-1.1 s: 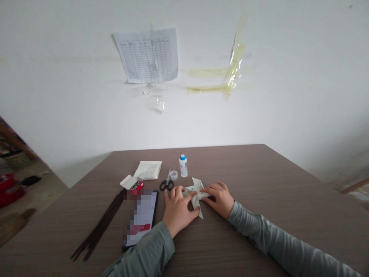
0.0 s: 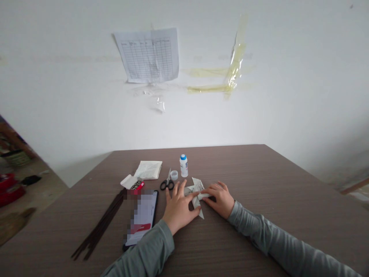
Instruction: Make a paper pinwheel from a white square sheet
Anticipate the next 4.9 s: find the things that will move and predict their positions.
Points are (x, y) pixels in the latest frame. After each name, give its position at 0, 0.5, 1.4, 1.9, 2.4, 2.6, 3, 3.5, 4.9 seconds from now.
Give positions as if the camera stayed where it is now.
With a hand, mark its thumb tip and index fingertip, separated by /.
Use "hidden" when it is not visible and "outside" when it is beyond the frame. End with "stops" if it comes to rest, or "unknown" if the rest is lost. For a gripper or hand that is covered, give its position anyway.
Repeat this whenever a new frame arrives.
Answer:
left hand: (196, 209)/(199, 194) (196, 209)/(197, 194) (196, 209)/(197, 197) (195, 210)/(197, 195) (196, 210)/(199, 197) (196, 210)/(197, 194) (197, 210)/(199, 195) (197, 210)/(199, 194) (194, 208)/(192, 191)

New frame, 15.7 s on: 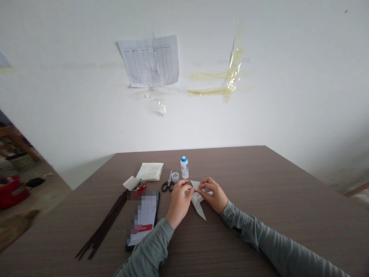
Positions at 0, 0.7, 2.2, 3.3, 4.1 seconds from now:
left hand: (192, 187)/(193, 192) (194, 191)/(195, 193) (191, 190)/(192, 189) (194, 193)/(195, 191) (195, 195)/(198, 194)

